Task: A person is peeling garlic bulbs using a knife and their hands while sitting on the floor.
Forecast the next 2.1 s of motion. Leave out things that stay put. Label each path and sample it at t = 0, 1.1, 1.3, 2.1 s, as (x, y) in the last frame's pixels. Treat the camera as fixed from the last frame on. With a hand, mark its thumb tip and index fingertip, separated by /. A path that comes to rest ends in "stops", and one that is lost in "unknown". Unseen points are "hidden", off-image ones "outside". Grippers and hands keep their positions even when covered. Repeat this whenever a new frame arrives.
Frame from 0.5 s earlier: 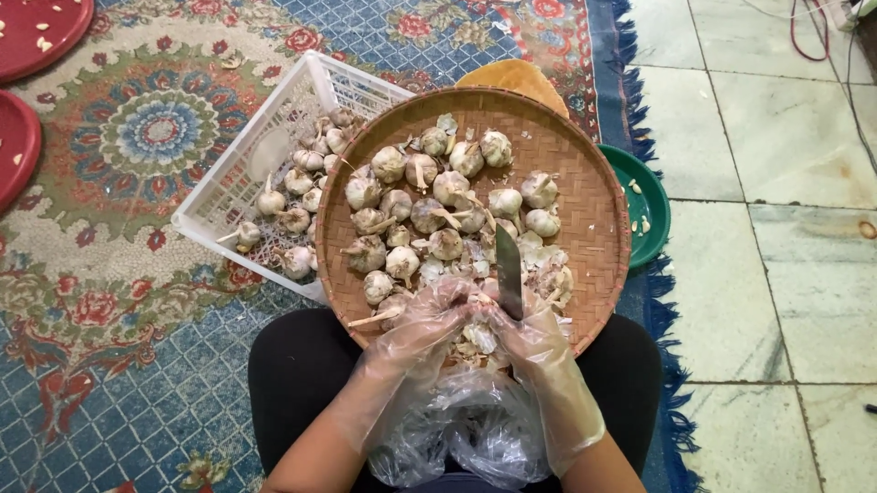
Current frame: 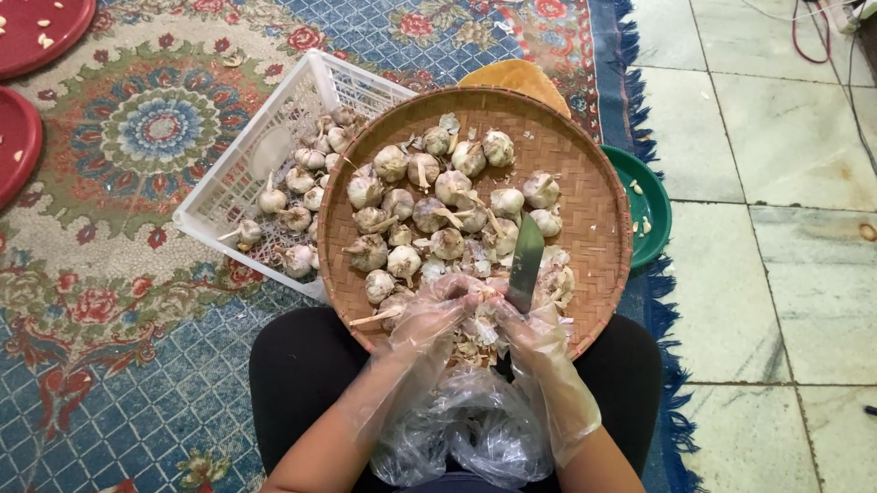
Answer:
left hand: (480, 294)/(479, 291) (488, 306)/(485, 315) (482, 306)/(483, 302) (474, 318)/(480, 294)
right hand: (493, 310)/(503, 295) (489, 302)/(485, 290) (504, 298)/(503, 294) (501, 320)/(500, 300)

